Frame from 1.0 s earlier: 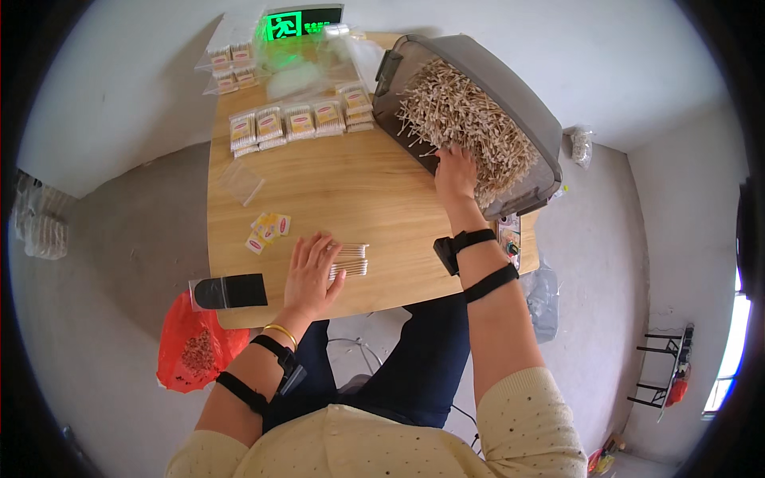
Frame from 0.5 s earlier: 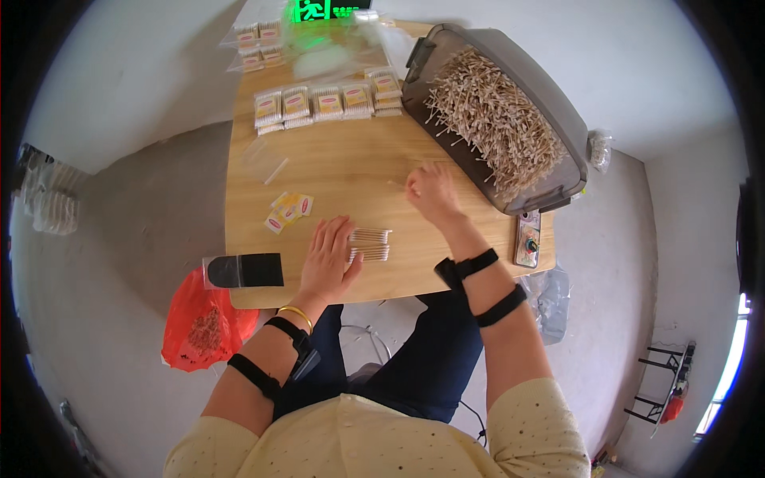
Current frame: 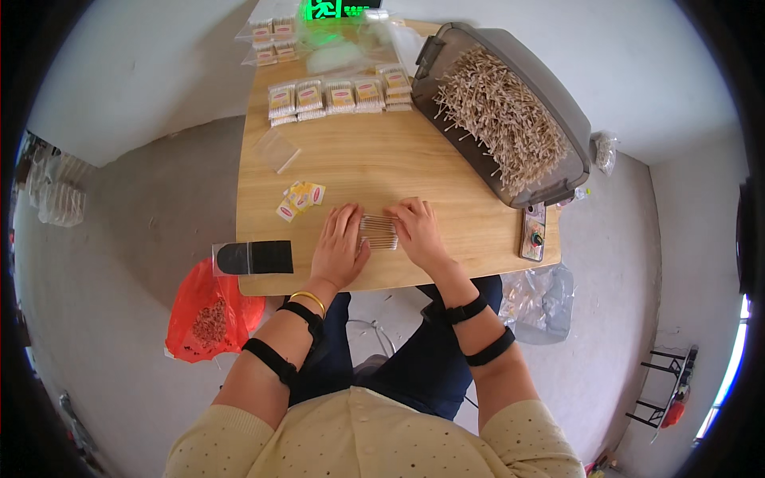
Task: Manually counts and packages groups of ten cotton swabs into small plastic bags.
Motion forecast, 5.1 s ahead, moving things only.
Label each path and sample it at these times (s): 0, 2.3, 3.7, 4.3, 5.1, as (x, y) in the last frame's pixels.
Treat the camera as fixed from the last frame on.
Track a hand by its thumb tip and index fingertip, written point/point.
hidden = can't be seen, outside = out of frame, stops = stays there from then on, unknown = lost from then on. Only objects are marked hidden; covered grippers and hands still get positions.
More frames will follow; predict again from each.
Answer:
left hand: (365, 242)/(360, 208) (353, 242)/(359, 208) (356, 242)/(361, 209) (372, 257)/(350, 213) (314, 200)/(310, 179)
right hand: (398, 222)/(390, 211) (389, 248)/(377, 235) (392, 227)/(381, 216) (369, 259)/(391, 215) (360, 251)/(385, 211)

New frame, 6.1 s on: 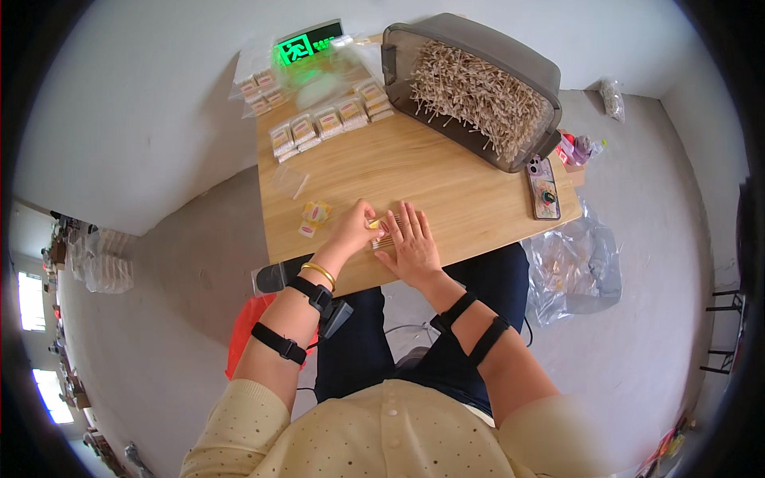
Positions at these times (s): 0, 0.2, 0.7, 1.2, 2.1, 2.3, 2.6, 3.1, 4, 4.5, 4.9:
bunch of cotton swabs: (384, 238) (381, 239) (360, 244) (306, 269) (292, 277) (290, 272) (285, 274) (278, 278) stops
bunch of cotton swabs: hidden hidden hidden hidden hidden hidden hidden hidden hidden (418, 145) (399, 178)
yellow label card: (374, 223) (374, 224) (361, 239) (304, 264) (289, 270) (286, 271) (282, 273) (275, 278) stops
left hand: (381, 233)/(370, 219) (381, 232)/(371, 217) (281, 273)/(272, 274) (293, 277)/(285, 278) (289, 274)/(278, 272) (279, 277)/(260, 269) (290, 277)/(277, 271) (280, 274)/(251, 264) (369, 263)/(362, 241) stops
right hand: (378, 252)/(391, 211) (375, 254)/(388, 212) (357, 264)/(366, 222) (306, 283)/(311, 245) (292, 292)/(297, 252) (303, 294)/(307, 251) (296, 298)/(299, 254) (327, 277)/(326, 245) (437, 122)/(448, 101) (422, 187)/(421, 160) (417, 189)/(430, 162)

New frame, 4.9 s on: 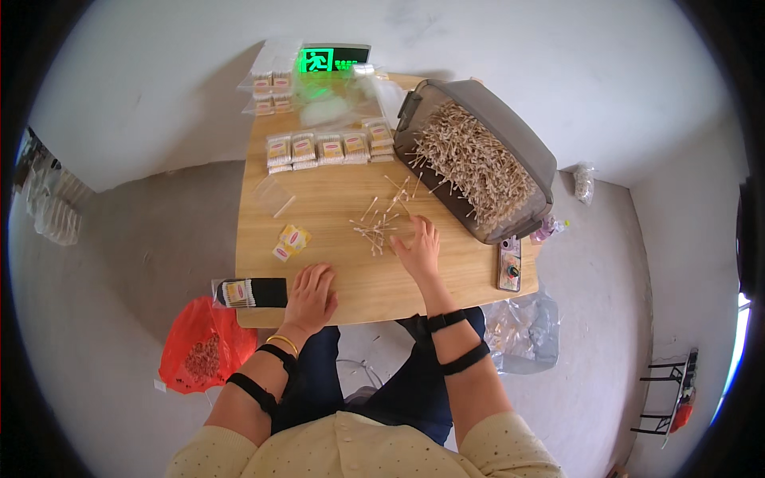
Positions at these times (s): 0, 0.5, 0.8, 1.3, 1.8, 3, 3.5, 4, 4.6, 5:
bunch of cotton swabs: (380, 222) (377, 226) (375, 231) (364, 249) (368, 250) (373, 252) (363, 256) (363, 257) (355, 257) (354, 264)
left hand: (333, 295)/(331, 273) (334, 297)/(333, 274) (335, 297)/(334, 275) (333, 296)/(332, 268) (358, 270)/(362, 235) (342, 256)/(346, 252) (350, 252)/(356, 245) (346, 284)/(344, 237) (335, 273)/(345, 255) (332, 273)/(339, 258)
right hand: (394, 237)/(413, 215) (389, 192)/(405, 183) (373, 216)/(377, 204) (376, 264)/(388, 236) (371, 262)/(376, 240) (398, 255)/(394, 249) (378, 262)/(373, 250) (389, 256)/(384, 241) (373, 253)/(364, 240) (373, 276)/(370, 252)

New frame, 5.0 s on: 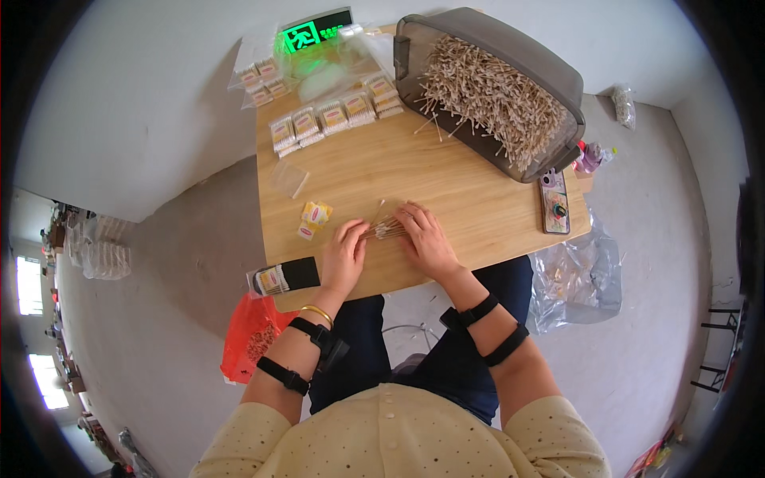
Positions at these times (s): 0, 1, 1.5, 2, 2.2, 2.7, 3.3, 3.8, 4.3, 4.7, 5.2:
left hand: (363, 242)/(367, 226) (390, 262)/(379, 224) (399, 281)/(382, 239) (398, 264)/(382, 224) (398, 275)/(382, 234) (398, 279)/(385, 238) (399, 252)/(380, 213) (401, 256)/(383, 213) (399, 281)/(385, 236) (401, 295)/(390, 250) (394, 282)/(385, 240)
right hand: (405, 238)/(397, 213) (429, 223)/(419, 205) (409, 230)/(403, 216) (395, 218)/(392, 208) (391, 213)/(390, 207) (388, 210)/(386, 209) (410, 199)/(407, 195) (424, 228)/(420, 220) (411, 230)/(408, 214) (414, 230)/(410, 216) (401, 228)/(398, 212)

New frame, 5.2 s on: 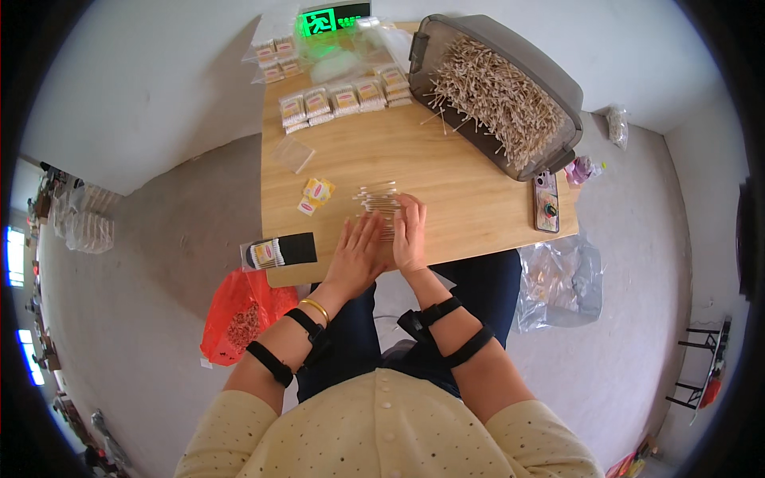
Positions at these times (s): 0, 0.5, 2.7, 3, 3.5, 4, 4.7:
left hand: (387, 266)/(382, 223) (391, 231)/(366, 178) (357, 229)/(357, 208) stops
right hand: (400, 212)/(398, 196) (420, 210)/(417, 194) (391, 237)/(385, 225) (391, 233)/(385, 221) (393, 220)/(386, 210) (393, 221)/(388, 214) (389, 210)/(386, 206)

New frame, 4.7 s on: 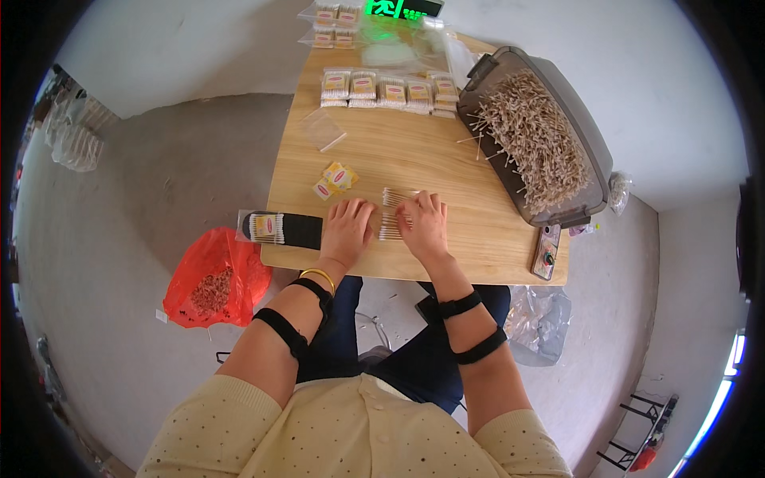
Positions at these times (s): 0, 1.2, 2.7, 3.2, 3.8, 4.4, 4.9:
single cotton swab: hidden hidden hidden hidden hidden (355, 264) (254, 267)
left hand: (367, 228)/(373, 208) (367, 228)/(375, 209) (365, 229)/(373, 215) (361, 243)/(376, 228) (365, 235)/(361, 220) (342, 263)/(338, 258) (230, 270)/(228, 265)
right hand: (402, 216)/(401, 211) (409, 215)/(404, 211) (375, 245)/(405, 208) (392, 223)/(393, 221) (388, 225)/(391, 219) (366, 273)/(373, 271) (351, 291)/(357, 269)

